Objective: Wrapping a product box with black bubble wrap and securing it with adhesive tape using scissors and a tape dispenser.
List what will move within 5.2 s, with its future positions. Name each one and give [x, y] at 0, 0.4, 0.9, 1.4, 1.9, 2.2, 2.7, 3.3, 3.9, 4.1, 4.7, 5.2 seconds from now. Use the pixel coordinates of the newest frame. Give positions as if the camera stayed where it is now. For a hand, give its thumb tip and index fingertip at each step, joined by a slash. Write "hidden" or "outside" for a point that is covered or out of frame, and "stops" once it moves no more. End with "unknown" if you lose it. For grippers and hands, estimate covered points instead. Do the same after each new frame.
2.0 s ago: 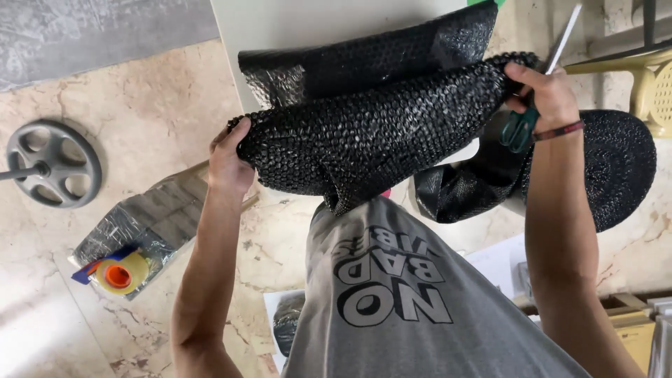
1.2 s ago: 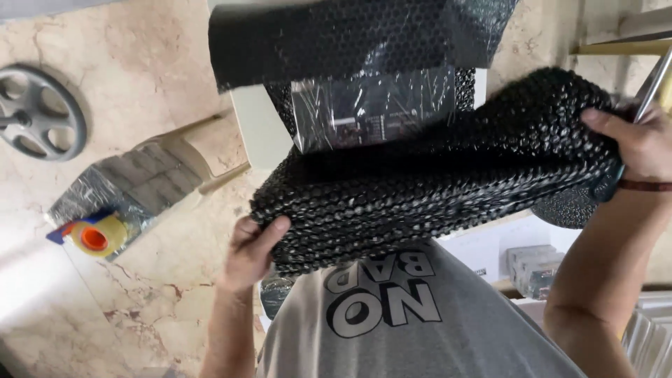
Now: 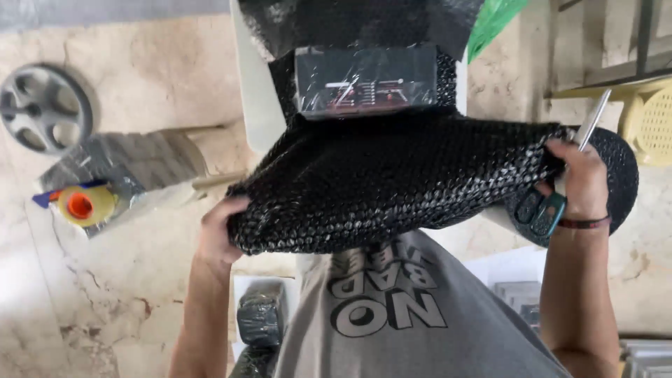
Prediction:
black bubble wrap sheet: [388, 168] [361, 82] [353, 61] [349, 62] [401, 128] [395, 149] [359, 191] [355, 222] [358, 215] [357, 226] [361, 271] [367, 243]
teal-handled scissors: [562, 181] [555, 82] [500, 47] [504, 47] [532, 208] [345, 289] [242, 371] outside [274, 316] [286, 308] [298, 306] [306, 295]
left hand: [250, 208]/[261, 192] [226, 59]/[221, 74] [249, 41]/[246, 43] [228, 41]/[222, 53] [339, 194]/[359, 184] [365, 221]/[375, 220] [327, 270]/[335, 270] [307, 270]/[317, 273] [331, 265]/[338, 266] [326, 268]/[332, 275] [328, 289]/[312, 310] [322, 277]/[299, 287]
right hand: [551, 146]/[555, 151] [542, 37]/[549, 59] [488, 13]/[494, 25] [487, 13]/[495, 27] [565, 175]/[549, 182] [357, 279]/[350, 273] [235, 366]/[225, 361] outside [275, 330]/[271, 303] [286, 318]/[276, 299] [301, 308]/[292, 299] [309, 300]/[297, 288]

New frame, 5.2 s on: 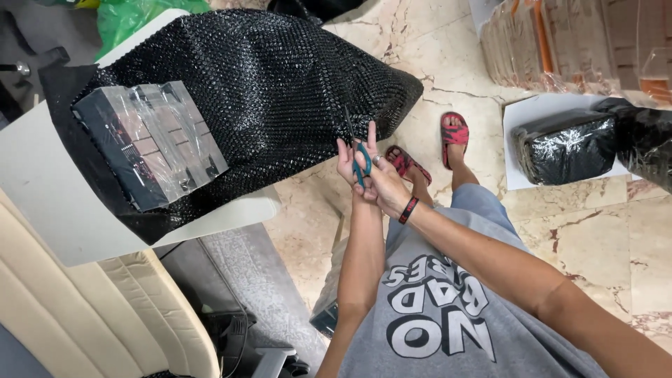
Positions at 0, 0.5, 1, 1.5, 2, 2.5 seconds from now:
black bubble wrap sheet: [257, 100] [250, 109] [240, 109] [231, 115] [228, 125] [188, 171]
teal-handled scissors: [358, 152] [354, 122] [331, 82] [301, 33] outside [405, 72]
left hand: [339, 134]/[352, 161] [342, 150]/[355, 155] [335, 164]/[348, 154] [336, 184]/[343, 163] [330, 203]/[336, 183] [292, 197]/[289, 185]
right hand: [355, 150]/[359, 162] [352, 126]/[352, 136] [327, 88]/[330, 96] [296, 32]/[304, 45] outside [399, 81]/[402, 80]

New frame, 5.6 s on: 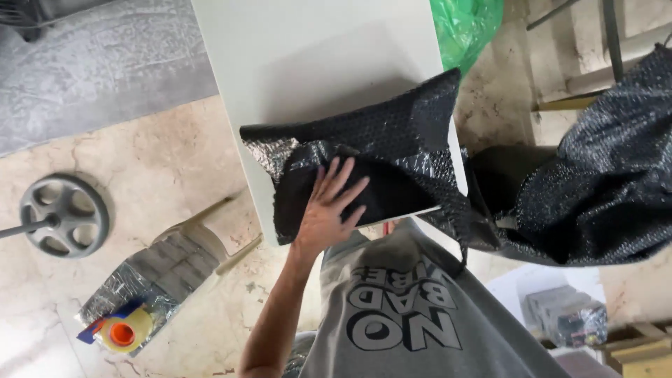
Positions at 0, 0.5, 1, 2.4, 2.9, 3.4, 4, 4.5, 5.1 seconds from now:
black bubble wrap sheet: [362, 168] [347, 174] [364, 154] [352, 176] [362, 175] [371, 169] [382, 172] [377, 171] [378, 165]
left hand: [364, 203]/[366, 173] [362, 166]/[339, 133] [363, 156]/[341, 121] [364, 162]/[341, 129] [370, 158]/[349, 123] [352, 149]/[348, 141] [339, 145]/[335, 144] [336, 135]/[331, 136] [346, 157]/[362, 129]

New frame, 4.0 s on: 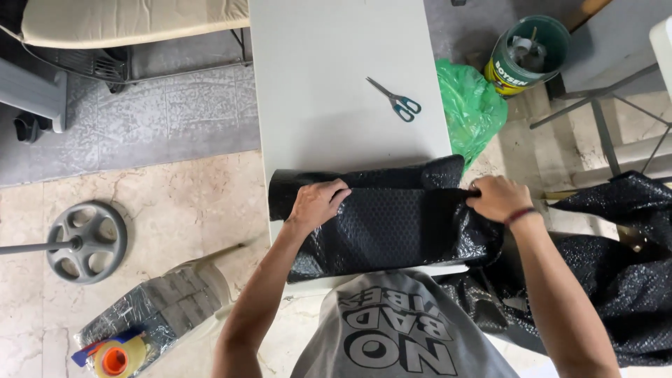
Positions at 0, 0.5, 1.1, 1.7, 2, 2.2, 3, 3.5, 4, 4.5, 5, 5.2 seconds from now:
black bubble wrap sheet: [383, 223] [378, 219] [379, 214] [376, 218] [374, 210] [377, 211] [372, 198] [373, 214] [371, 219] [373, 212] [368, 217] [371, 219]
left hand: [348, 193]/[345, 192] [347, 185]/[343, 186] [353, 205]/[369, 184] [355, 168]/[358, 163] [381, 173]/[365, 159] [359, 182]/[363, 178] [383, 236]/[391, 223] [362, 206]/[359, 198] [317, 178]/[278, 152] [300, 161]/[300, 156] [288, 213]/[276, 201] [316, 218]/[299, 214]
right hand: [467, 202]/[472, 196] [371, 219]/[365, 206] [371, 211]/[372, 186] [371, 221]/[361, 218] [368, 196]/[369, 184] [376, 189]/[388, 182] [376, 167]/[381, 164] [389, 213]/[383, 210] [371, 206]/[381, 209] [379, 202]/[379, 204] [374, 209]/[363, 197] [380, 205]/[367, 194]

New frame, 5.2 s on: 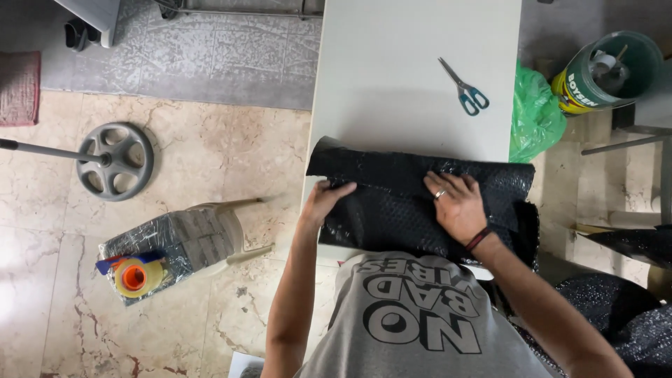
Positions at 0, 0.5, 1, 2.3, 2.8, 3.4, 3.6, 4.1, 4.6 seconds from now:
black bubble wrap sheet: [420, 205] [423, 212] [425, 209] [429, 204] [434, 206] [436, 204] [444, 204] [448, 205] [449, 199]
left hand: [364, 189]/[343, 182] [344, 184]/[341, 182] [340, 178]/[341, 178] [418, 204]/[434, 189] stops
right hand: [435, 193]/[424, 178] [451, 201]/[439, 189] [430, 201]/[419, 184] [525, 228]/[534, 213] [503, 263]/[513, 255] [521, 270]/[528, 250] [525, 278]/[541, 251] [545, 281]/[539, 275] [444, 218]/[448, 188]

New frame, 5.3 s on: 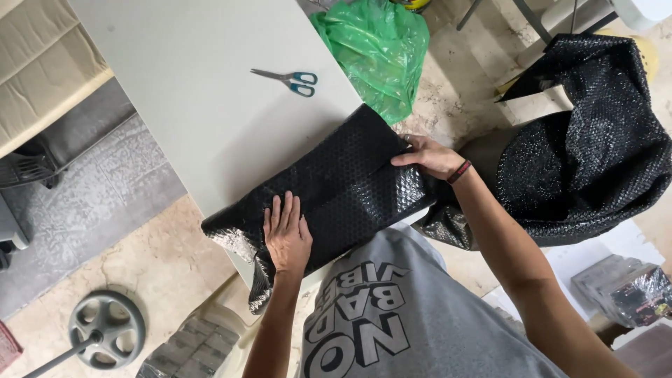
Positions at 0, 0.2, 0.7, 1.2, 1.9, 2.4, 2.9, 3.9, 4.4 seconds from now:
black bubble wrap sheet: [326, 200] [328, 198] [315, 208] [307, 222] [308, 215] [301, 224] [301, 220] [280, 228] [285, 231]
left hand: [300, 214]/[297, 197] [300, 214]/[298, 197] [302, 216]/[297, 197] [313, 242]/[319, 229] [330, 228]/[315, 207] [271, 244]/[271, 238] [234, 241]/[236, 232] outside outside
right hand: [388, 163]/[384, 144] [393, 148]/[396, 145] [351, 194]/[326, 163] [313, 202]/[298, 193] [310, 202]/[304, 198] [313, 223]/[296, 211] [315, 222]/[296, 214] [310, 221]/[296, 212] [305, 228]/[297, 221]

